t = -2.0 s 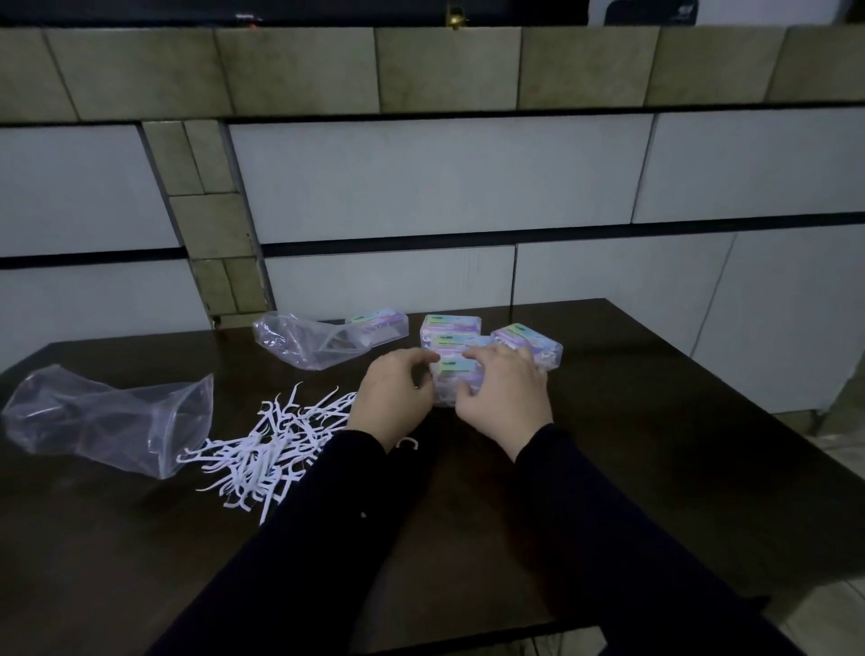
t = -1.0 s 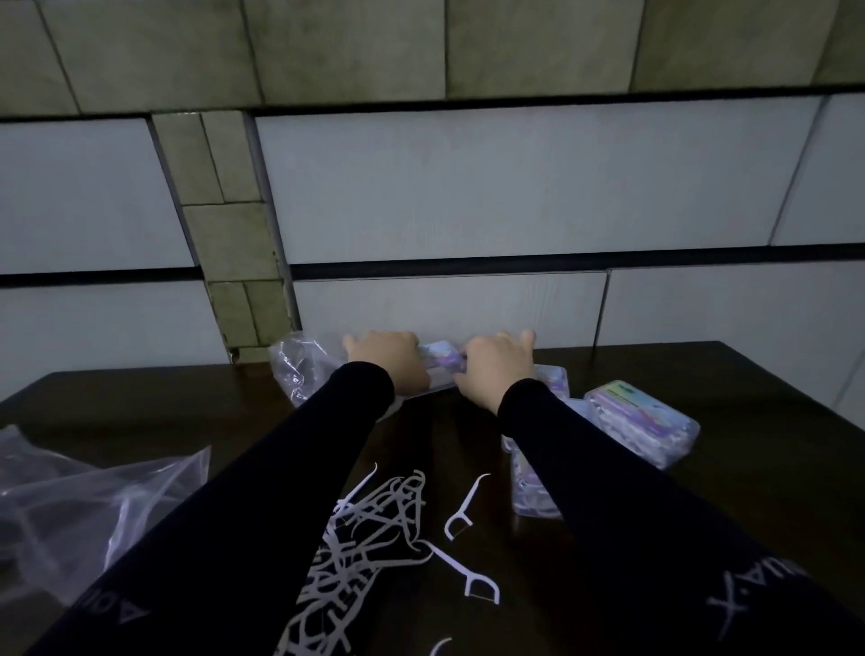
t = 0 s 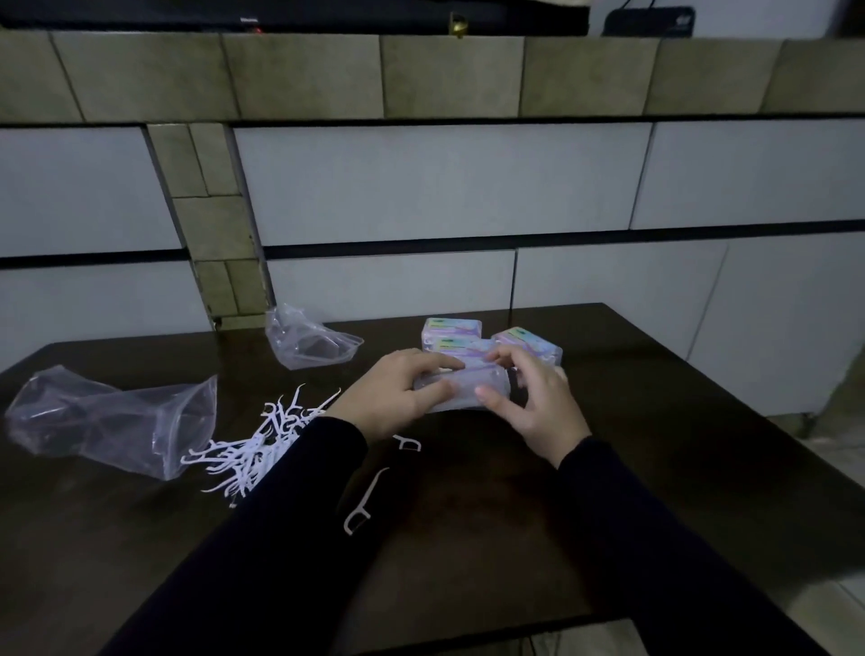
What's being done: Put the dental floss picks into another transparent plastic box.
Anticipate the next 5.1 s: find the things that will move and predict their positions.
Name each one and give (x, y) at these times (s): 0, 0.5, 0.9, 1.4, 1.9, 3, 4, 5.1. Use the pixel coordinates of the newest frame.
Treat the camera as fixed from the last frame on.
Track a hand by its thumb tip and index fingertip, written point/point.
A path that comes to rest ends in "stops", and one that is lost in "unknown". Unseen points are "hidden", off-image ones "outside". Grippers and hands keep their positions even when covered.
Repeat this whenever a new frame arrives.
transparent plastic box with hinged lid: (462, 387) (477, 402) (482, 406) (487, 410) (472, 390) (456, 397) stops
pile of white floss picks: (259, 446) (259, 446) (259, 446) (259, 446) (259, 446) (259, 446) (264, 471) (247, 471)
left hand: (457, 382)/(466, 364) (473, 397)/(473, 376) (500, 418)/(470, 390) (491, 368)/(485, 358) (439, 356)/(433, 328) (334, 386)/(338, 394) (283, 419)/(277, 448) (292, 480)/(268, 453)
right hand: (476, 385)/(480, 360) (485, 402)/(489, 367) (483, 425)/(495, 371) (483, 424)/(495, 382) (481, 426)/(499, 382) (371, 414)/(366, 408) (349, 421)/(363, 423) (308, 469)/(303, 430)

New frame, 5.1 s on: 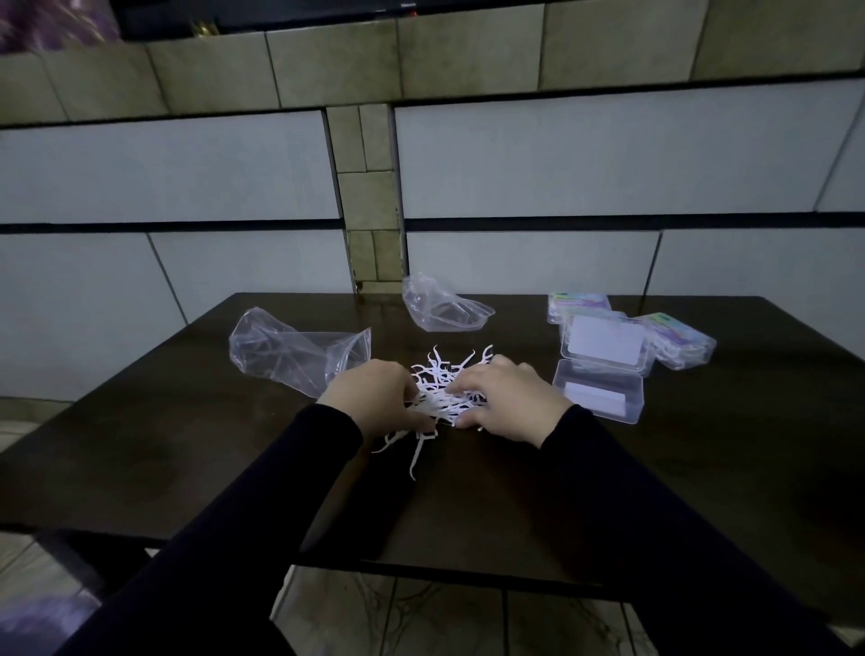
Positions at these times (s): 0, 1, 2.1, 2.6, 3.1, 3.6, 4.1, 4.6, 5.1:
pile of white floss picks: (438, 396) (445, 388) (504, 389) stops
small bunch of white floss picks: hidden (450, 363) (493, 318) (564, 300) (623, 308) (617, 346) (620, 368) (626, 383) (633, 388)
left hand: (436, 424)/(412, 398) (421, 362)/(419, 369) (456, 333)/(452, 351) (518, 315)/(512, 318) (597, 322)/(594, 324) (591, 347)/(587, 353) (599, 350)/(587, 354) (602, 370)/(592, 357) (608, 376)/(616, 377)
right hand: (448, 417)/(442, 383) (467, 357)/(473, 359) (496, 331)/(500, 327) (572, 318)/(570, 315) (607, 354)/(603, 355) (596, 368)/(595, 363) (602, 405)/(622, 356) stops

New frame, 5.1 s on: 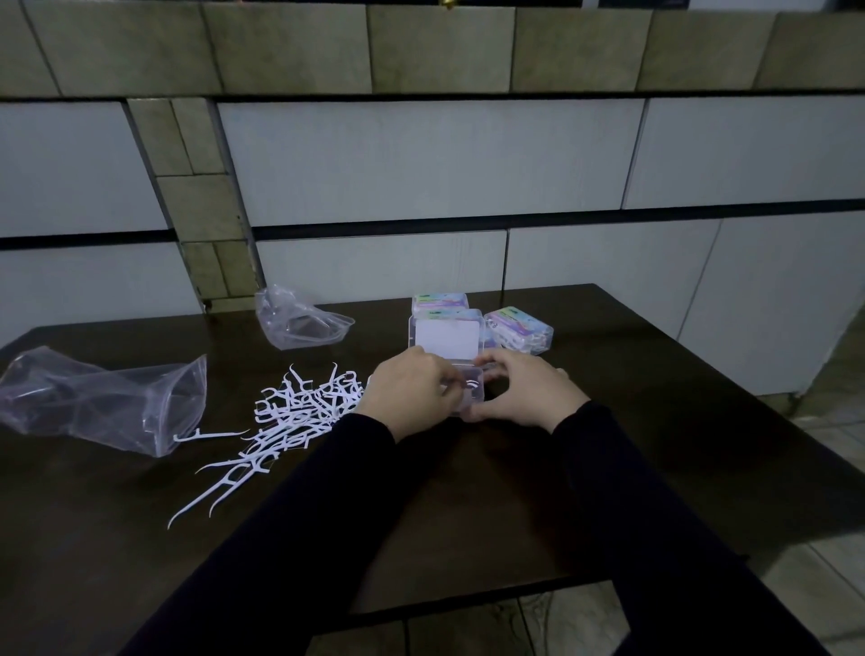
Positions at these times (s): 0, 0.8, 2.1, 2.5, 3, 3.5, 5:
pile of white floss picks: (295, 418) (295, 418) (295, 418) (295, 418) (248, 426) (266, 424) (293, 413)
small bunch of white floss picks: (459, 391) (438, 400) stops
left hand: (458, 376)/(468, 374) (414, 373)/(424, 373) (390, 362)/(404, 363) (316, 425)/(311, 399) (270, 447)/(258, 429) (277, 438)/(277, 427) (287, 371)/(288, 380)
right hand: (458, 406)/(473, 355) (455, 413)/(476, 381) (432, 391)/(455, 349) (353, 415)/(336, 386) (354, 399)/(328, 386) (341, 405)/(341, 391) (352, 354)/(354, 356)

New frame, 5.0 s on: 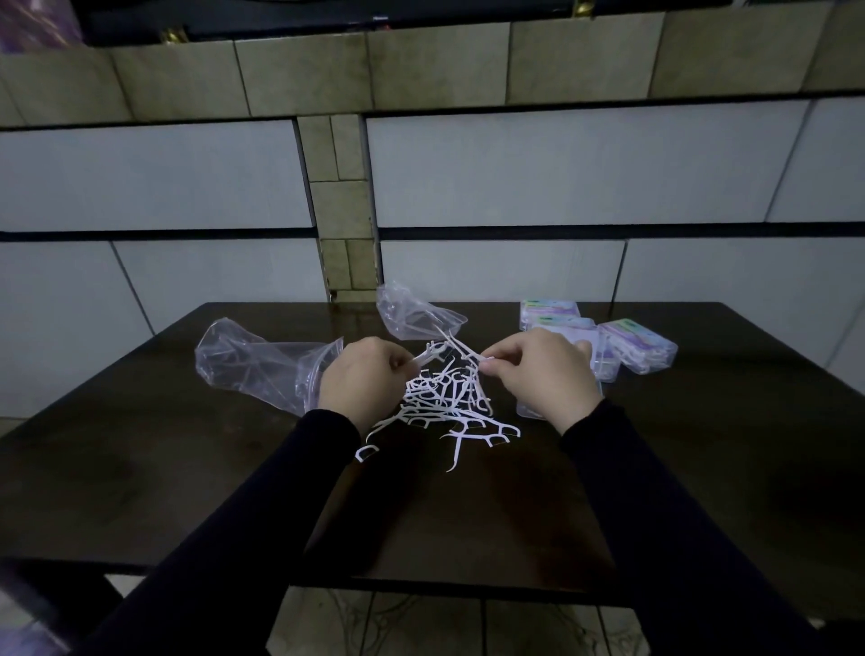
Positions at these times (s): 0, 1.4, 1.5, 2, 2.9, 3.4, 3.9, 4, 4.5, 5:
small bunch of white floss picks: (451, 350) (572, 348) (568, 353) (579, 359) (579, 397) (603, 397) (603, 396) (608, 395) (569, 399) (569, 399)
left hand: (416, 358)/(414, 367) (547, 352)/(544, 356) (540, 346)/(534, 350) (551, 361)/(545, 361) (528, 380)/(532, 384) (558, 390)/(573, 392) (553, 387)/(569, 385) (558, 389)/(574, 394) (543, 380)/(555, 394) (493, 368)/(507, 368)
right hand: (479, 348)/(478, 351) (568, 370)/(566, 372) (565, 378)/(563, 375) (560, 398)/(586, 366) (567, 413)/(587, 351) (570, 416)/(587, 353) (570, 418)/(586, 356) (570, 420)/(585, 356) (571, 423)/(586, 358) (502, 404)/(509, 358)

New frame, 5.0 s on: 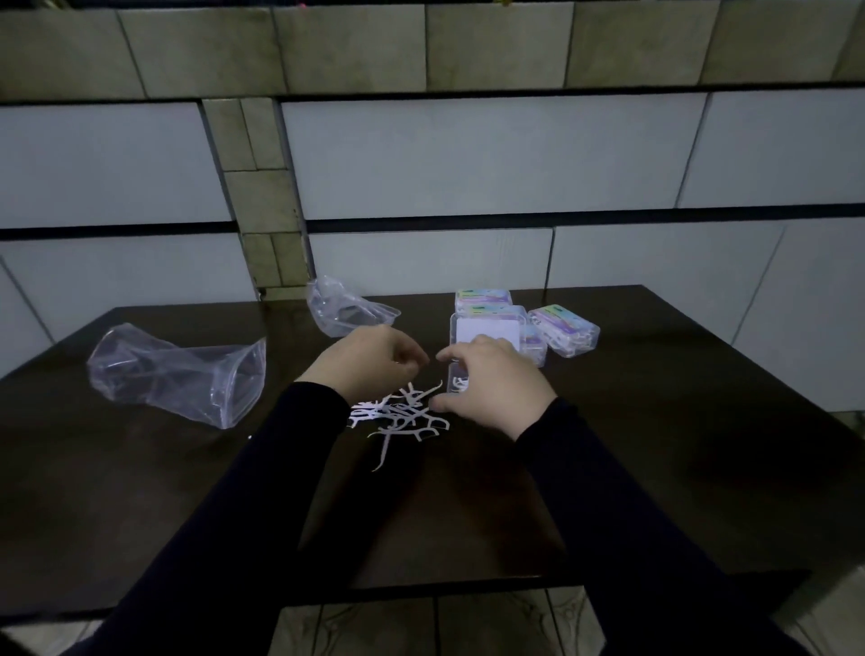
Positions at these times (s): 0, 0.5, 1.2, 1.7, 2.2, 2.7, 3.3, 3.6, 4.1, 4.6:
pile of white floss picks: (400, 413) (400, 413) (352, 396) (362, 393) (358, 393) (361, 403) (342, 389) stops
small bunch of white floss picks: hidden hidden hidden hidden hidden (350, 383) (420, 343) (453, 329) (495, 352) (488, 386)
left hand: (417, 361)/(433, 360) (304, 451)/(298, 417) (329, 430)/(327, 415) (347, 422)/(344, 413) (343, 414)/(335, 414) (332, 386)/(324, 391) (411, 348)/(411, 349) (437, 330)/(436, 334) (477, 358)/(473, 356) (464, 358)/(466, 360)
right hand: (426, 397)/(435, 350) (398, 399)/(399, 376) (364, 420)/(394, 377) (382, 407)/(405, 383) (375, 408)/(394, 394) (379, 364)/(398, 366) (441, 338)/(460, 345) (467, 354)/(487, 359) (477, 366)/(504, 360) (490, 403)/(509, 353)

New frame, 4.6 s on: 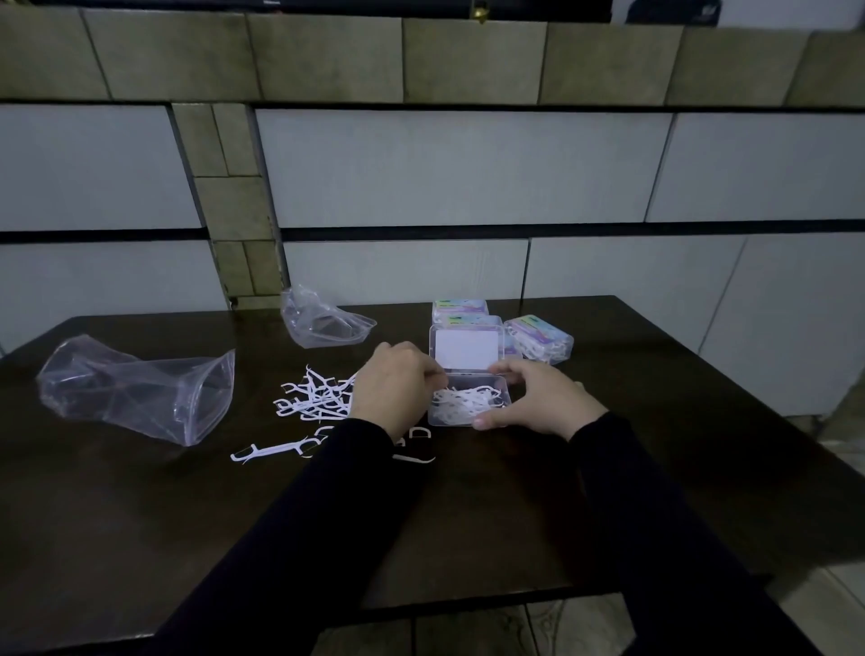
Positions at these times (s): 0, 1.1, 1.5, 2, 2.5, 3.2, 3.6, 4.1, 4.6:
pile of white floss picks: (318, 403) (318, 403) (318, 403) (340, 411) (344, 418) (345, 426) (350, 425) (359, 430) (359, 430)
left hand: (442, 370)/(444, 371) (436, 361)/(436, 367) (343, 363)/(344, 364) (306, 382)/(343, 361) (320, 390)/(328, 382) (327, 424)/(336, 411) (332, 404)/(338, 397) (342, 375)/(341, 376) (343, 363)/(344, 359)
right hand: (468, 415)/(487, 364) (439, 405)/(458, 348) (376, 385)/(388, 372) (385, 382)/(333, 360) (361, 391)/(356, 382) (365, 419)/(382, 409) (384, 405)/(386, 399) (387, 395)/(389, 388) (379, 394)/(385, 393)

